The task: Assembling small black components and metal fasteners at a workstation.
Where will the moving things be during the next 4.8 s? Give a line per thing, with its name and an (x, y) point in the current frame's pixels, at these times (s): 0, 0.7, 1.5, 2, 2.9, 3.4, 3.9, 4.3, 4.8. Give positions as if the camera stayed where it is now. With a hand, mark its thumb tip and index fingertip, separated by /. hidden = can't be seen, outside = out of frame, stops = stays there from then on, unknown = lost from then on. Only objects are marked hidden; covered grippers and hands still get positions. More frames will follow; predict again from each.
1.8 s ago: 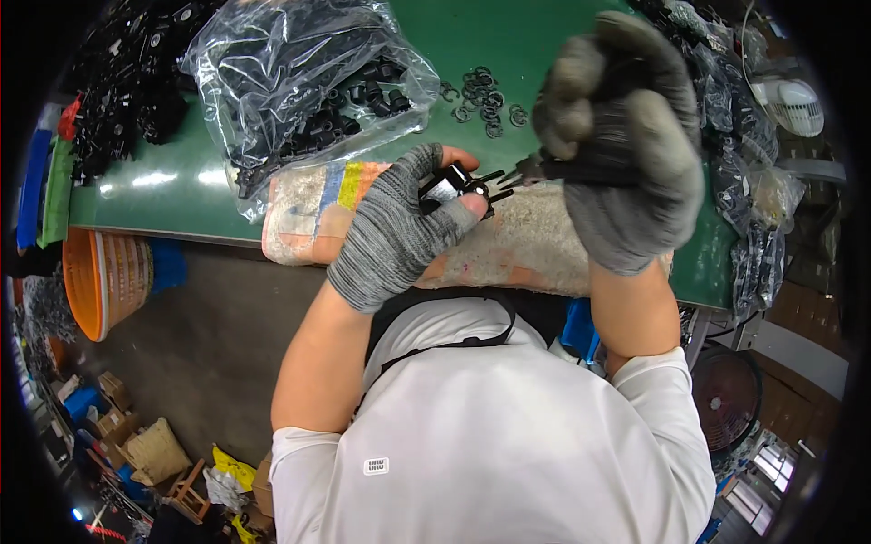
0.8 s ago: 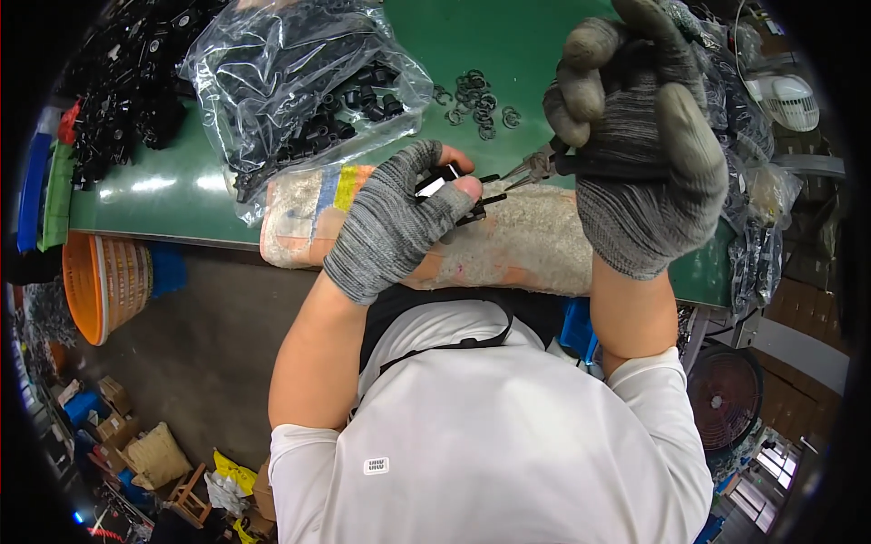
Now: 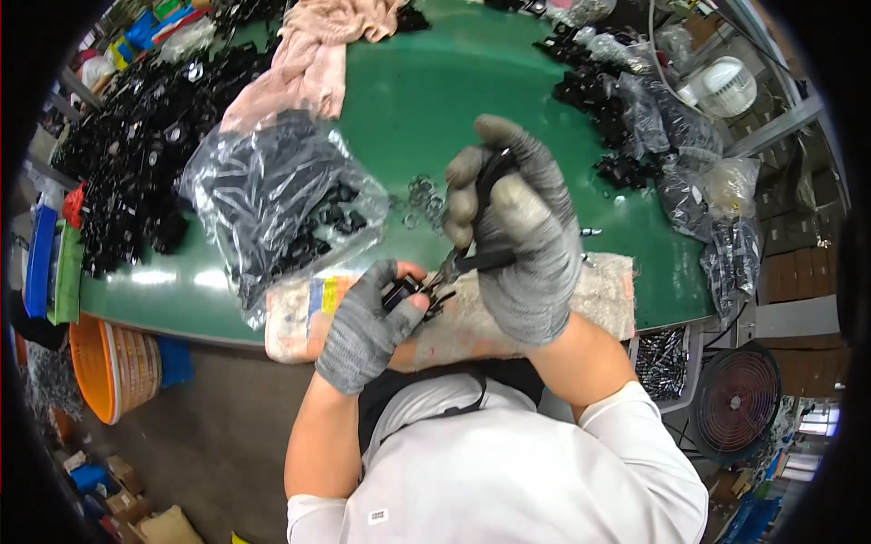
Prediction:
black-handled circlip pliers: (465, 258) (445, 275) (458, 293) (598, 224) (579, 81) (581, 109) (583, 146) (583, 184) (476, 300)
black cylinder housing: (414, 296) (413, 295) (398, 292) (120, 126) hidden hidden hidden hidden hidden
black cylinder housing: hidden hidden hidden hidden (559, 83) (471, 287) (438, 290) (433, 291) (424, 300)
metal piston with spring: hidden hidden hidden hidden (523, 193) (523, 193) (523, 193) (536, 188) (452, 289)
left hand: (427, 295)/(418, 273) (423, 300)/(417, 281) (408, 304)/(400, 278) (165, 112)/(146, 101) (456, 243)/(425, 200) (485, 316)/(459, 264) (458, 314)/(432, 269) (452, 310)/(429, 267) (444, 314)/(422, 275)
right hand: (512, 183)/(486, 121) (502, 208)/(468, 150) (543, 282)/(508, 154) (625, 225)/(627, 149) (573, 86)/(570, 77) (546, 224)/(530, 205) (559, 200)/(556, 187) (564, 198)/(564, 189) (466, 286)/(444, 269)

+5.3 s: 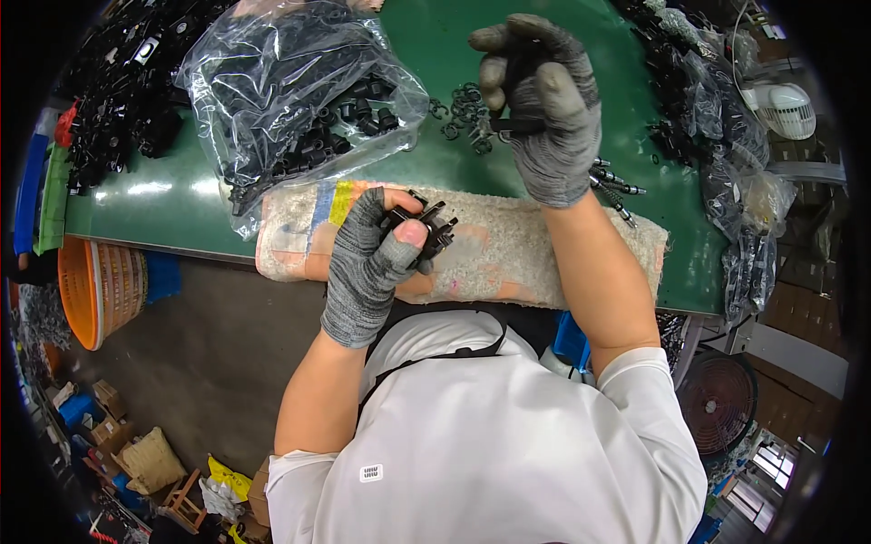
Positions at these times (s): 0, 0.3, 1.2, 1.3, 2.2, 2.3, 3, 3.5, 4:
black-handled circlip pliers: (506, 124) (478, 120) (539, 153) (537, 151) (549, 156) (550, 157) (549, 160) (558, 188) (540, 225)
black cylinder housing: (422, 228) (415, 229) (425, 220) (424, 217) (432, 216) (431, 217) (429, 221) (457, 222) (468, 226)
metal piston with spring: (448, 231) (427, 235) (418, 233) (417, 232) (417, 234) (416, 234) (413, 238) (479, 211) hidden
small black circlip: hidden hidden (489, 158) (489, 158) (489, 158) (489, 158) (506, 162) (496, 212) hidden
left hand: (416, 221)/(418, 212) (403, 218)/(412, 208) (422, 209)/(421, 205) (420, 207)/(420, 202) (422, 208)/(424, 201) (422, 209)/(423, 201) (424, 214)/(420, 202) (462, 239)/(462, 195) (471, 237)/(477, 194)
right hand: (563, 77)/(519, 19) (500, 60)/(470, 36) (579, 125)/(560, 73) (582, 126)/(565, 70) (590, 134)/(578, 80) (590, 132)/(579, 80) (590, 133)/(595, 91) (668, 139)/(627, 55) (641, 154)/(595, 87)

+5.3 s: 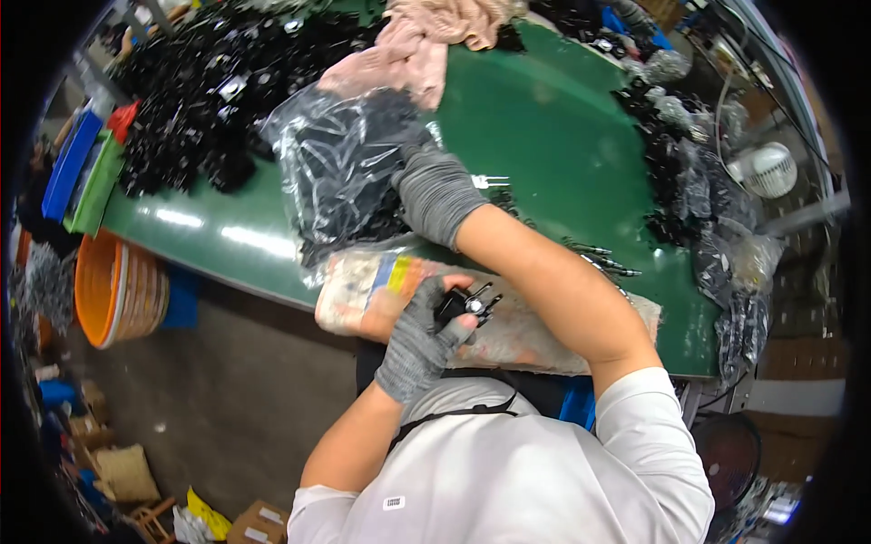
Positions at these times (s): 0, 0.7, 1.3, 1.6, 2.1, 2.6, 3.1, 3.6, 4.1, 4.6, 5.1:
black-handled circlip pliers: (470, 181) (529, 275) (569, 268) (543, 277) (522, 305) (556, 292) (560, 294) (530, 304) (580, 298) (584, 283) (579, 279)
black cylinder housing: (465, 305) (480, 293) (494, 294) (496, 293) (488, 298) (496, 297) (496, 295) (491, 298) (503, 297) (509, 297) (517, 299)
black rubber cap: hidden (494, 286) hidden hidden hidden (507, 297) (509, 294) (512, 296) (514, 297) (519, 298) (523, 298)
left hand: (480, 318)/(469, 284) (490, 304)/(485, 273) (506, 284)/(501, 281) (507, 287)/(501, 278) (491, 315)/(497, 280) (501, 306)/(502, 278) (504, 299)/(502, 280) (491, 311)/(499, 282) (508, 299)/(508, 279) (520, 297)/(512, 283) (526, 298)/(519, 283)
right hand: (413, 191)/(414, 178) (510, 291)/(509, 277) (583, 212)/(574, 181) (575, 217)/(567, 190) (561, 313)/(523, 233) (636, 267)/(585, 190) (622, 275)/(600, 198) (561, 302)/(536, 233) (626, 284)/(598, 211) (648, 233)/(628, 188) (621, 220)/(604, 189)

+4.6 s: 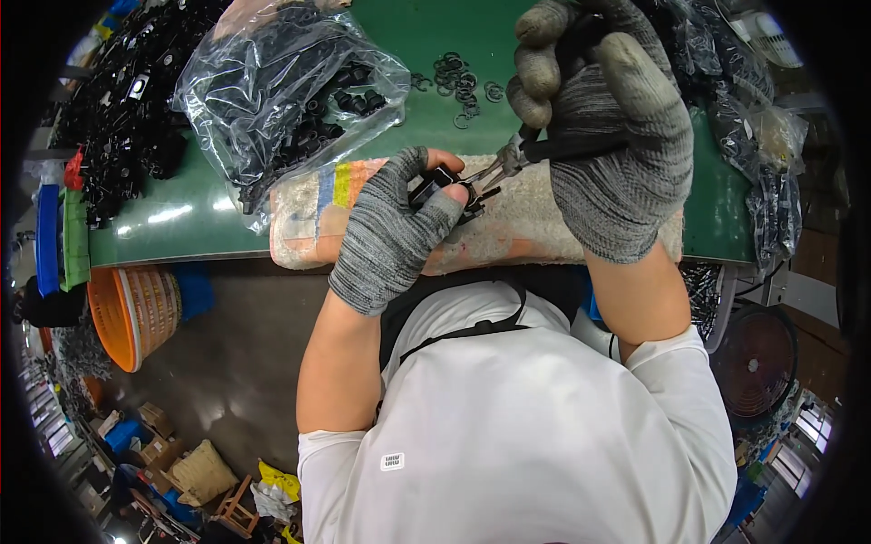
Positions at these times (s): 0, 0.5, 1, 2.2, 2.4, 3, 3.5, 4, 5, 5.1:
black-handled circlip pliers: (531, 150) (518, 144) (579, 176) (747, 84) (754, 98) (702, 117) (615, 153) (662, 135) (630, 126) (626, 125)
black cylinder housing: hidden hidden hidden hidden hidden (685, 62) (555, 103) (507, 150) (489, 159) (478, 165)
left hand: (466, 192)/(455, 173) (475, 191)/(467, 172) (480, 203)/(469, 167) (165, 30)/(155, 18) (176, 18)/(166, 14) outside (549, 135)/(561, 116) (481, 150)/(479, 119) (508, 174)/(475, 133) (497, 179)/(470, 135)
right hand: (629, 26)/outside (559, 12)/outside (733, 147)/outside (739, 84)/(735, 53) (738, 84)/(745, 70) (693, 67)/(700, 67) (602, 156)/(601, 115) (659, 139)/(659, 125) (627, 133)/(611, 105) (624, 129)/(612, 95)

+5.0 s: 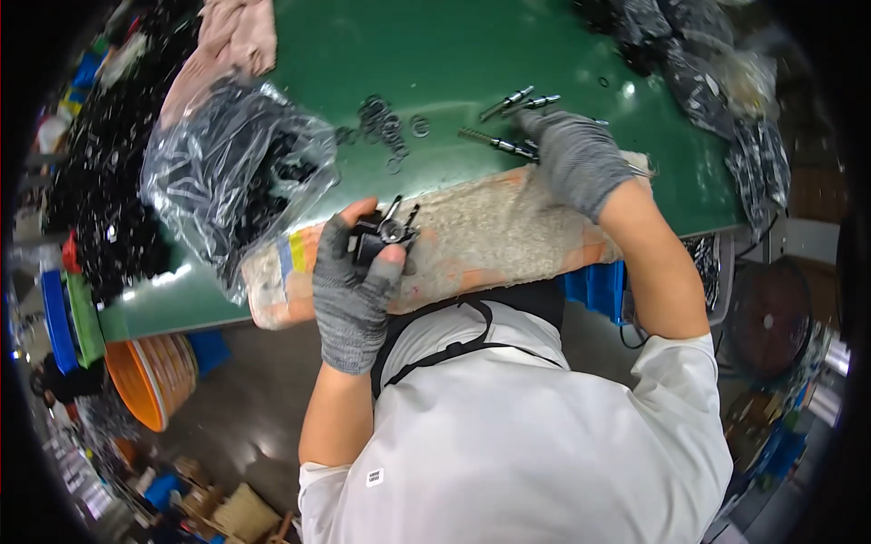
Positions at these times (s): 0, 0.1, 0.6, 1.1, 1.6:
black-handled circlip pliers: (545, 142) (539, 143) (391, 269) (330, 215) (351, 198)
black cylinder housing: (384, 235) (376, 243) (360, 260) (337, 272) (333, 267)
metal piston with spring: (498, 143) (498, 143) (426, 216) hidden hidden
left hand: (401, 248)/(370, 209) (394, 254)/(366, 213) (379, 273)/(357, 230) (319, 270)/(335, 256) (318, 265)/(330, 251)
right hand: (548, 147)/(525, 120) (537, 149)/(516, 114) (374, 249)/(337, 237) (362, 179)/(315, 122) (341, 156)/(342, 101)

